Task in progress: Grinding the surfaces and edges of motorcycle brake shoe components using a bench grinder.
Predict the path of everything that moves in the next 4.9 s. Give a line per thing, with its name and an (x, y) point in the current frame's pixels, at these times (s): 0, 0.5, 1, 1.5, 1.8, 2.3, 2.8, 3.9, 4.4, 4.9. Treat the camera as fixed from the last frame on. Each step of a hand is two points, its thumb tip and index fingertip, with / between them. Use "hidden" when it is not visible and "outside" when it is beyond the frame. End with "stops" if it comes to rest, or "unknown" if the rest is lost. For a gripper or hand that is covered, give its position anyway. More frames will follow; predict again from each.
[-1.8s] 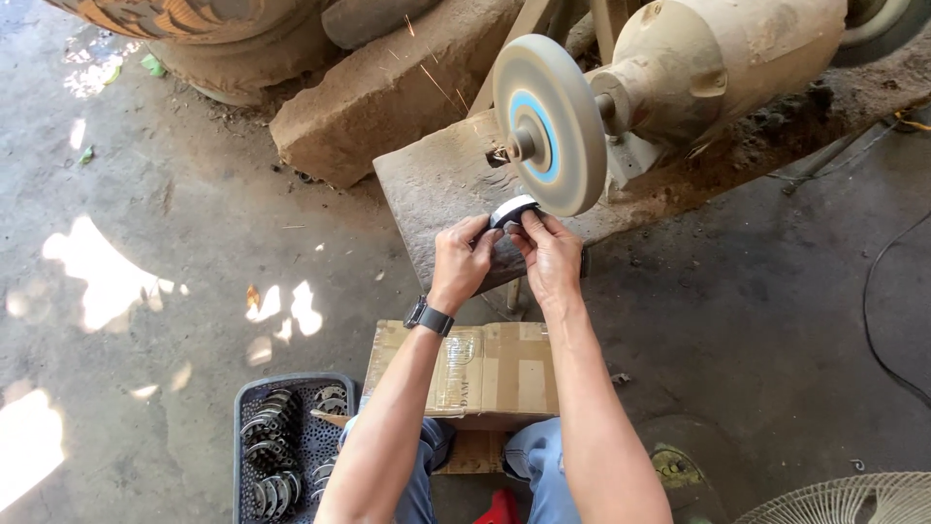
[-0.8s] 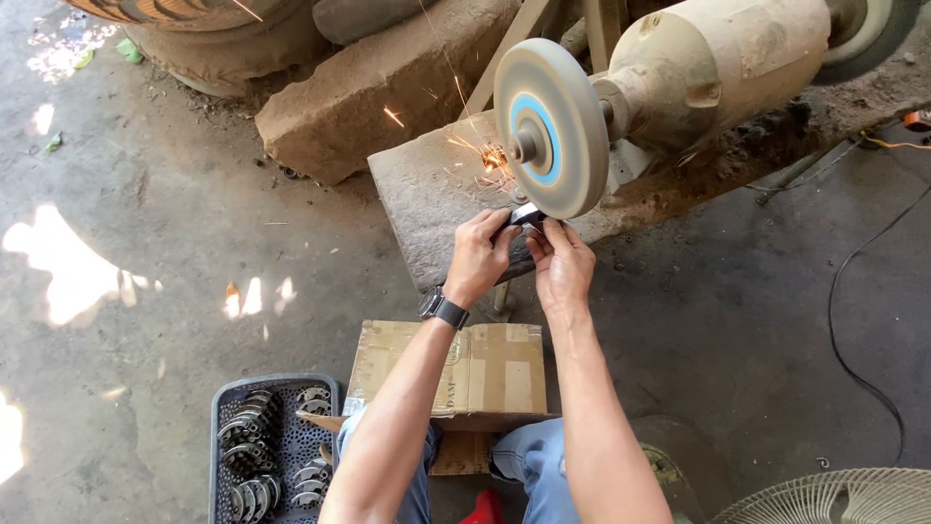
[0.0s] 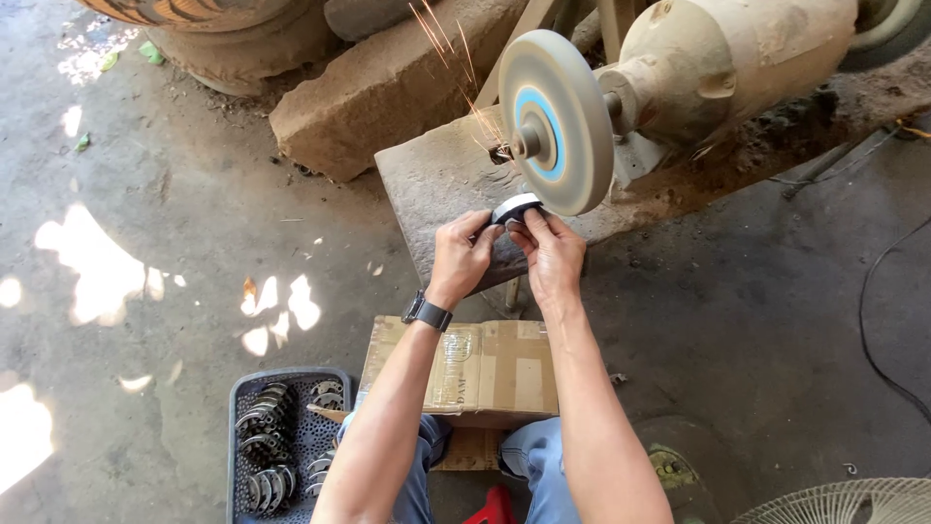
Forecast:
curved metal brake shoe: (514, 207) (519, 205) (506, 209) (516, 204) (512, 205) (536, 211) (528, 208) (533, 214) (544, 214) (540, 219)
left hand: (499, 229)/(496, 215) (502, 226)/(498, 213) (486, 228)/(485, 214) (501, 223)/(496, 214) (492, 226)/(487, 213) (524, 234)/(518, 234) (515, 231)/(505, 230) (527, 225)/(520, 219) (534, 232)/(528, 228) (538, 226)/(530, 218)
right hand: (531, 213)/(526, 208) (538, 213)/(531, 210) (524, 216)/(516, 210) (536, 209)/(531, 205) (529, 210)/(520, 206) (559, 212)/(554, 207) (549, 208)/(546, 201) (565, 207)/(558, 199) (570, 207)/(565, 199) (576, 211)/(570, 204)

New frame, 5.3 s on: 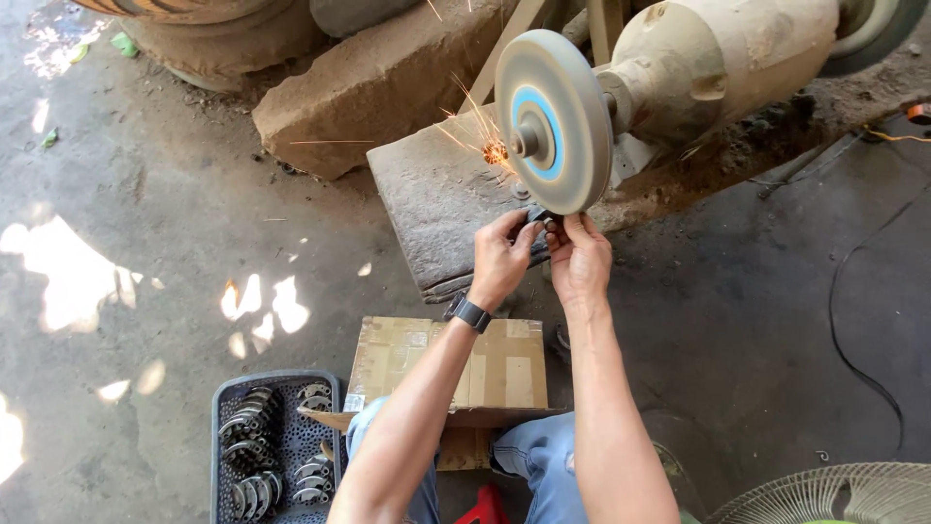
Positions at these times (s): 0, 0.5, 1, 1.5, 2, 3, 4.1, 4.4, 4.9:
curved metal brake shoe: (541, 215) (539, 215) (544, 210) (546, 215) (546, 207) (514, 208) (510, 205) (505, 209) (515, 219)
left hand: (536, 224)/(531, 214) (534, 228)/(527, 217) (535, 225)/(531, 215) (540, 235)/(531, 236) (531, 226)/(527, 216) (506, 224)/(503, 211) (496, 226)/(493, 214) (492, 226)/(489, 213) (493, 239)/(490, 223)
right hand: (573, 210)/(567, 201) (570, 211)/(560, 205) (572, 209)/(563, 200) (569, 209)/(563, 203) (568, 205)/(561, 198) (539, 208)/(535, 198) (528, 211)/(522, 204) (527, 215)/(522, 209) (531, 228)/(524, 219)

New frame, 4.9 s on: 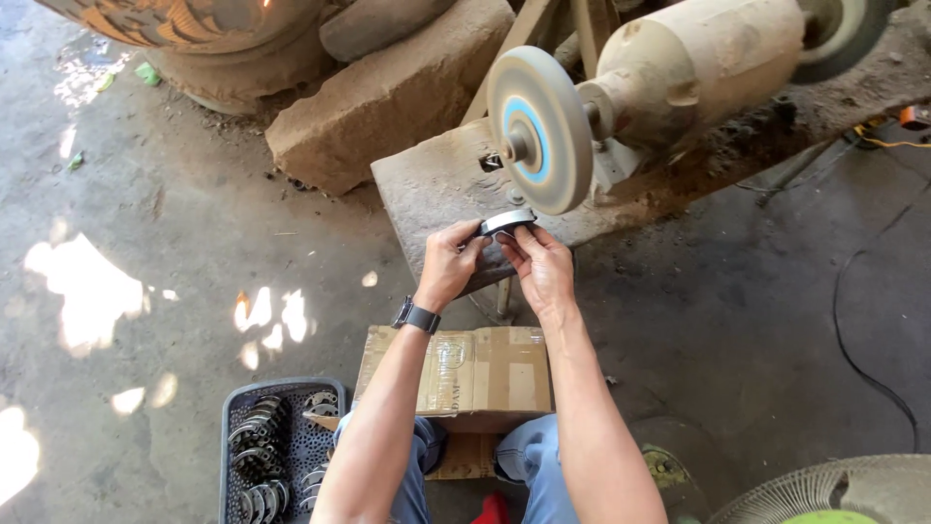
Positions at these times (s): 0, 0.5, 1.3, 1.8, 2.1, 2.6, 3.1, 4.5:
curved metal brake shoe: (506, 221) (504, 213) (515, 213) (544, 217) (527, 213) (519, 212) (533, 216) (316, 314)
left hand: (486, 240)/(483, 225) (492, 235)/(487, 241) (497, 233)/(493, 227) (525, 214)/(527, 220) (515, 224)/(513, 239) (507, 236)/(507, 242) (517, 222)/(520, 206) (321, 352)/(318, 329)
right hand: (522, 229)/(516, 221) (521, 219)/(515, 212) (530, 219)/(521, 214) (557, 222)/(548, 220) (549, 215)/(542, 211) (533, 216)/(526, 211) (556, 221)/(550, 213) (341, 303)/(334, 300)

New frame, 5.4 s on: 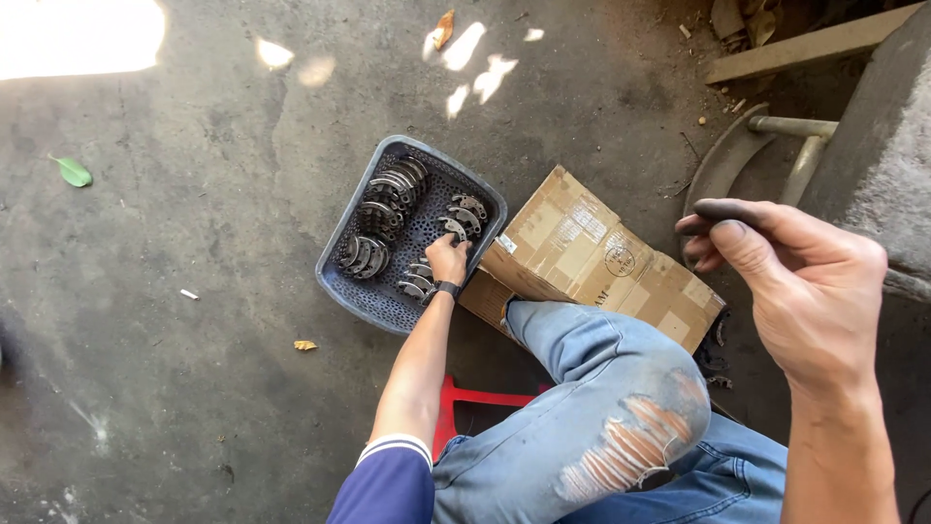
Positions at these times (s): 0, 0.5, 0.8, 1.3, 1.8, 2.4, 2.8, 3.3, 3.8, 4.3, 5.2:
curved metal brake shoe: hidden hidden hidden hidden (730, 323) (850, 338) outside outside outside outside outside
left hand: (468, 242)/(458, 241) (487, 205)/(477, 193) (814, 333)/(848, 303) outside outside outside outside outside outside outside outside
right hand: (716, 225)/(705, 203) (835, 295)/(818, 279) outside (778, 384)/(774, 382) (729, 324)/(746, 329) (869, 339)/(855, 342) outside outside outside outside outside

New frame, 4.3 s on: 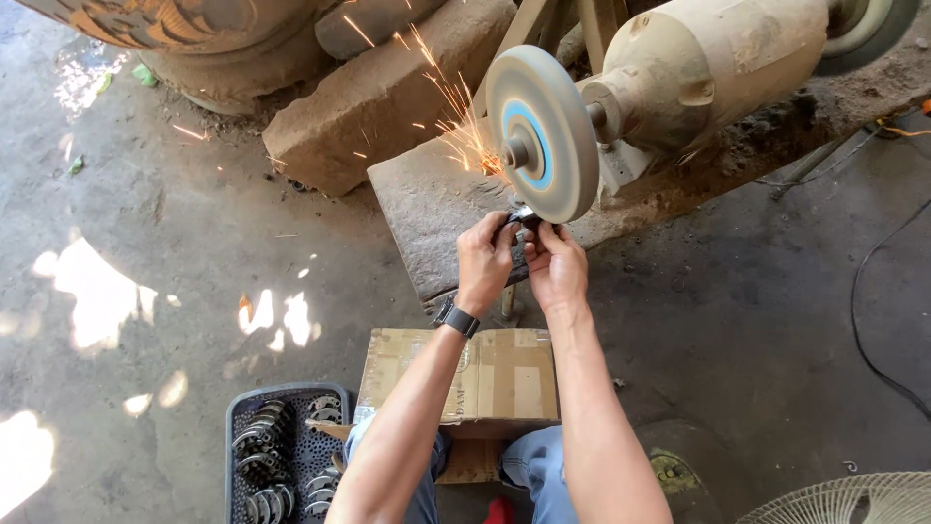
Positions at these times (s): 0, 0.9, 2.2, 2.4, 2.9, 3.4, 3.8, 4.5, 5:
curved metal brake shoe: (522, 217) (522, 219) (513, 227) (516, 226) (507, 224) (509, 223) (514, 220) (507, 225) (502, 217)
left hand: (512, 225)/(509, 219) (510, 230)/(508, 224) (505, 227)/(503, 221) (511, 231)/(508, 225) (498, 233)/(496, 225) (496, 242)/(495, 233) (502, 243)/(497, 241) (498, 238)/(494, 234) (485, 244)/(483, 233)
right hand: (548, 221)/(542, 212) (546, 222)/(541, 213) (541, 224)/(538, 213) (548, 222)/(545, 213) (534, 223)/(531, 212) (530, 223)/(526, 215) (533, 220)/(527, 211) (529, 223)/(524, 215) (517, 219)/(509, 213)

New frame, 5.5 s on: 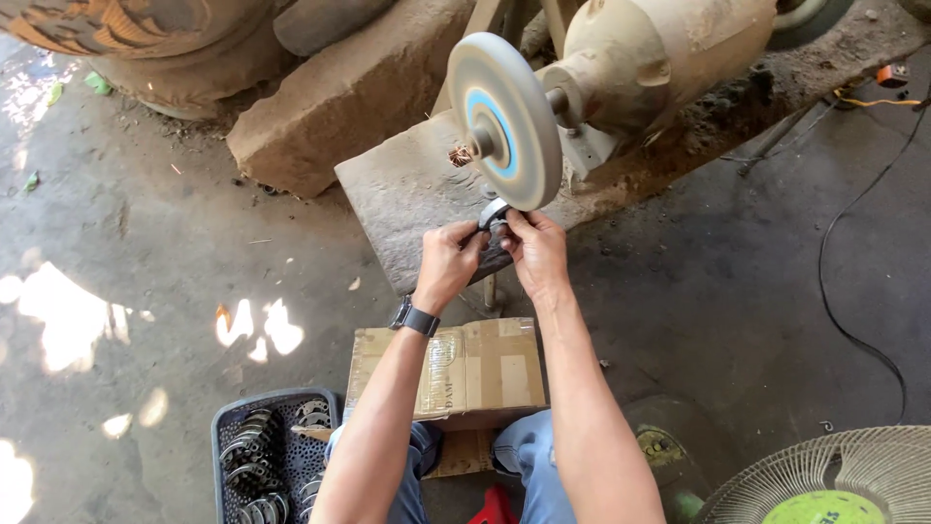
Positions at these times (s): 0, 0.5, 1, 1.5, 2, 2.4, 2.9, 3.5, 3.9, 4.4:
curved metal brake shoe: (493, 213) (490, 207) (481, 196) (477, 222) (485, 211) (486, 210) (486, 211) (486, 214) (484, 208) (470, 211)
left hand: (485, 236)/(479, 236) (474, 232)/(475, 227) (469, 220)/(463, 222) (468, 239)/(463, 241) (466, 236)/(463, 229) (469, 235)/(468, 227) (473, 231)/(471, 221) (463, 236)/(463, 225) (468, 234)/(466, 231) (457, 234)/(454, 226)
right hand: (512, 210)/(505, 205) (503, 209)/(496, 211) (496, 198)/(488, 196) (494, 218)/(489, 217) (499, 216)/(493, 210) (501, 215)/(494, 208) (506, 214)/(499, 205) (501, 220)/(492, 215) (499, 215)/(493, 209) (488, 212)/(480, 207)

